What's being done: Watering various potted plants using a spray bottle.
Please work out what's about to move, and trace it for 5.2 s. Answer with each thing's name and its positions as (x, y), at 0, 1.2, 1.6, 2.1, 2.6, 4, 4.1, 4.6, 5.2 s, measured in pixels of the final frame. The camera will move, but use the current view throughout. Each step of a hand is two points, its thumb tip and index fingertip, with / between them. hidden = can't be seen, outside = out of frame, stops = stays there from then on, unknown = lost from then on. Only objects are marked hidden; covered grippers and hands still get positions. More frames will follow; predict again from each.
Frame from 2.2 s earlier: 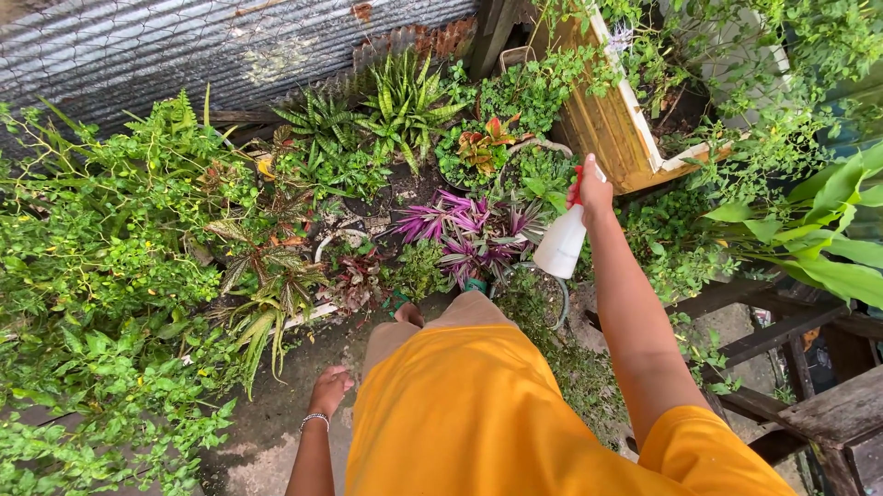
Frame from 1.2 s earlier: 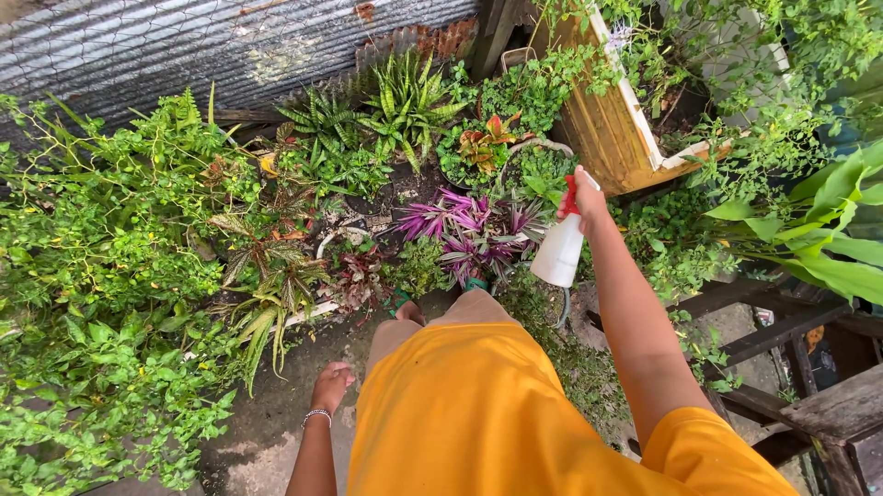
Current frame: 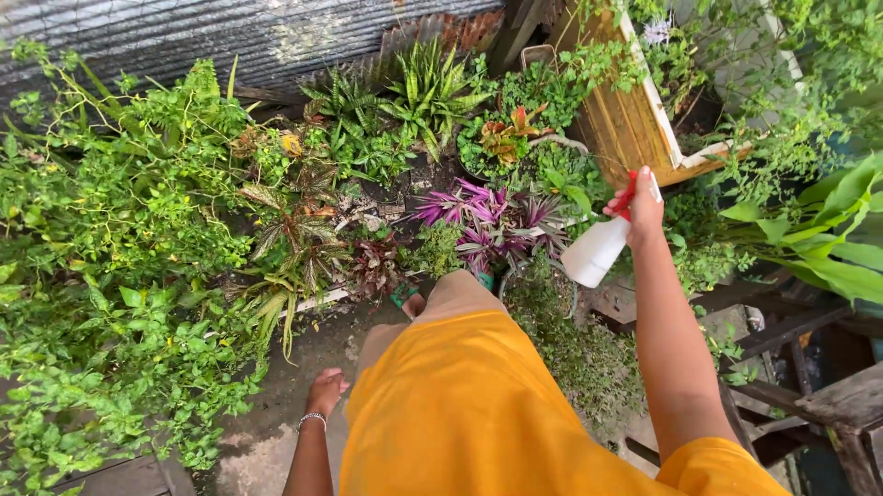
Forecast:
white spray bottle with red trigger: (602, 245) (465, 277) (458, 296) (515, 269) (662, 240) (641, 325) (641, 325) (641, 318) (630, 319)
left hand: (343, 372)/(345, 368) (389, 273)/(386, 258) (401, 273)/(404, 255) (357, 285)/(355, 275) (353, 379)/(356, 375) (656, 345)/(650, 317) (657, 345)/(650, 317) (660, 338)/(653, 307) (648, 336)/(636, 308)
right hand: (647, 168)/(628, 176) (457, 204)/(455, 215) (459, 223)/(454, 244) (582, 203)/(536, 206) (769, 216)/(783, 181) (664, 251)/(646, 264) (664, 251)/(645, 266) (674, 244)/(648, 257) (652, 241)/(630, 256)

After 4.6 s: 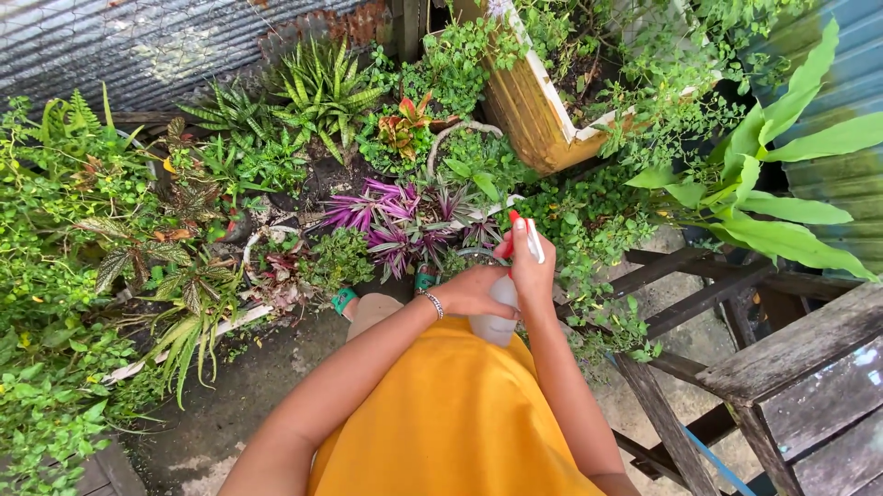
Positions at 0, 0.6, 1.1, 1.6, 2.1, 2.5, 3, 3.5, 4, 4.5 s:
white spray bottle with red trigger: (501, 300) (490, 303) (437, 306) (399, 315) (390, 312) (373, 305) (354, 298) (348, 302) stops
left hand: (516, 319)/(518, 287) (504, 318)/(504, 290) (451, 316)/(447, 276) (411, 323)/(407, 286) (399, 322)/(404, 286) (384, 313)/(386, 277) (366, 306)/(365, 269) (357, 308)/(367, 281) stops
right hand: (520, 223)/(504, 238) (498, 223)/(486, 239) (406, 236)/(410, 257) (351, 256)/(367, 280) (340, 250)/(357, 276) (327, 240)/(342, 265) (310, 233)/(323, 256) (303, 232)/(316, 255) stops

